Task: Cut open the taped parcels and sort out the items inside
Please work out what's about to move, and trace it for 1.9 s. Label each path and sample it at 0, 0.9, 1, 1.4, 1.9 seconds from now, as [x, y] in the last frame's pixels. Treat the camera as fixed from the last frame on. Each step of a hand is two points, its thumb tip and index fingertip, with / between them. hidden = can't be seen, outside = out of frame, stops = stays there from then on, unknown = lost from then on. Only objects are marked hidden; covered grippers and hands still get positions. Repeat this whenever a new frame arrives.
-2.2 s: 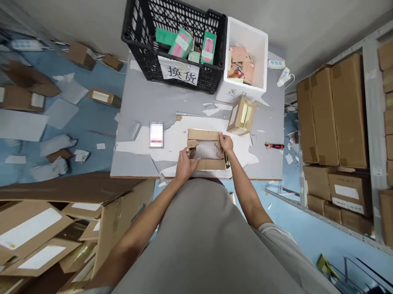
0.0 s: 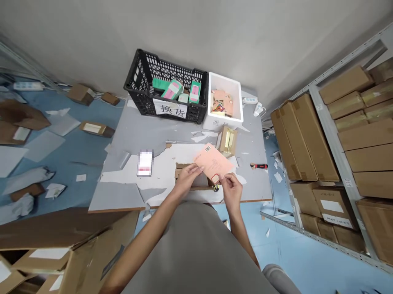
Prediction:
left hand: [205, 167]/[205, 166] [199, 162]/[195, 159] [199, 163]/[196, 161] [198, 163]/[196, 160] [195, 163]/[199, 166]
right hand: [220, 174]/[220, 180] [217, 164]/[216, 166] [216, 166]/[215, 168] [216, 167]/[216, 165] [216, 172]/[214, 166]

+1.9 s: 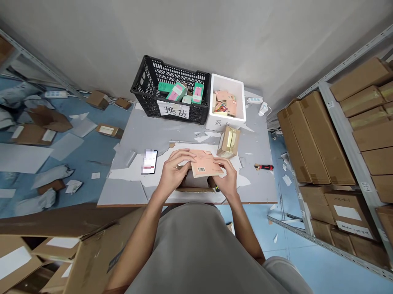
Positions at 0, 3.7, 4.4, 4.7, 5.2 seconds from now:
open cardboard box with bubble wrap: [196, 180] outside outside hidden hidden
left hand: [192, 161]/[196, 164] outside outside [217, 233]/[216, 229] [170, 201]/[173, 195]
right hand: [213, 170]/[212, 164] outside outside [237, 257]/[235, 252] [210, 191]/[212, 190]

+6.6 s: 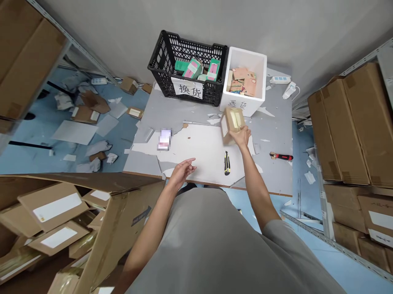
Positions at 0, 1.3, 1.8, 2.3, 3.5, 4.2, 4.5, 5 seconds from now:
taped cardboard parcel with white labels: [233, 124] [203, 159] [203, 161] [204, 160] [203, 160] [204, 158] [202, 162] [209, 160]
left hand: [192, 160]/[194, 159] [186, 161]/[186, 159] [183, 169]/[186, 166] [185, 158]/[186, 157] [187, 160]/[186, 164] [185, 158]/[185, 156] [185, 158]/[185, 158] [193, 160]/[195, 157]
right hand: [229, 134]/[239, 128] [213, 164]/[217, 158] [215, 171]/[214, 168] [216, 161]/[217, 164] unknown

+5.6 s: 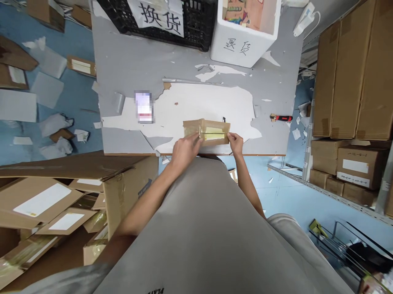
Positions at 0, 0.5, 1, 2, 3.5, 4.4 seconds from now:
taped cardboard parcel with white labels: [207, 132] [189, 130] [177, 130] [197, 137] [200, 124] [197, 124]
yellow and black utility knife: [224, 120] [224, 120] [224, 120] [224, 120] [192, 117] [181, 122]
left hand: [200, 140]/[202, 135] [168, 132]/[169, 133] [155, 134]/[154, 133] [182, 152]/[179, 149] [184, 130]/[186, 125] [187, 129]/[187, 124]
right hand: [227, 131]/[226, 134] [204, 130]/[205, 134] [173, 132]/[174, 131] [215, 146]/[218, 147] [207, 125]/[205, 120] [204, 133]/[193, 122]

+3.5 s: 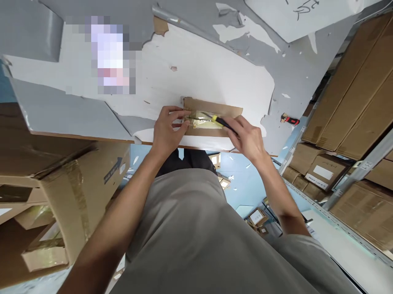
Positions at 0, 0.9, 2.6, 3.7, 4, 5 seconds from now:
taped cardboard parcel with white labels: [211, 118] [208, 118] [205, 119] [204, 122] [211, 129] [211, 129]
yellow and black utility knife: [221, 123] [197, 123] [263, 139] [246, 150] [233, 141] [186, 173]
left hand: [187, 122]/[190, 114] [192, 121]/[192, 112] [189, 115]/[182, 109] [185, 125]/[182, 117] [191, 115]/[192, 108] [196, 118]/[195, 111]
right hand: [227, 128]/[222, 115] [216, 133]/[203, 114] [239, 132]/[233, 126] [232, 134]/[229, 122] [230, 135]/[228, 121] [196, 153]/[201, 133]

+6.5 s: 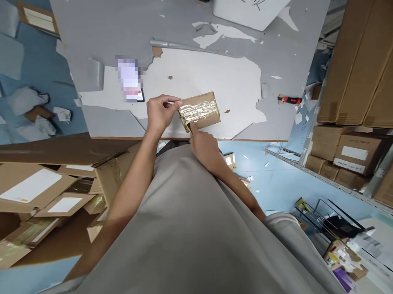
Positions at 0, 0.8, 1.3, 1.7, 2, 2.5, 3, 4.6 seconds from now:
yellow and black utility knife: [188, 127] [187, 127] [225, 114] [222, 119] [219, 116] [218, 114] [217, 119] [218, 126]
left hand: [181, 104]/[180, 101] [179, 103]/[177, 103] [185, 100]/[181, 97] [216, 113]/[219, 103] [217, 114]/[218, 102] [217, 115]/[219, 104] [215, 113]/[219, 104] [214, 115]/[215, 105]
right hand: [193, 135]/[190, 123] [203, 133]/[187, 124] [223, 120]/[223, 104] [215, 123]/[218, 111] [219, 121]/[219, 107] [214, 124]/[221, 110] [220, 129]/[221, 116] [220, 137]/[221, 125]

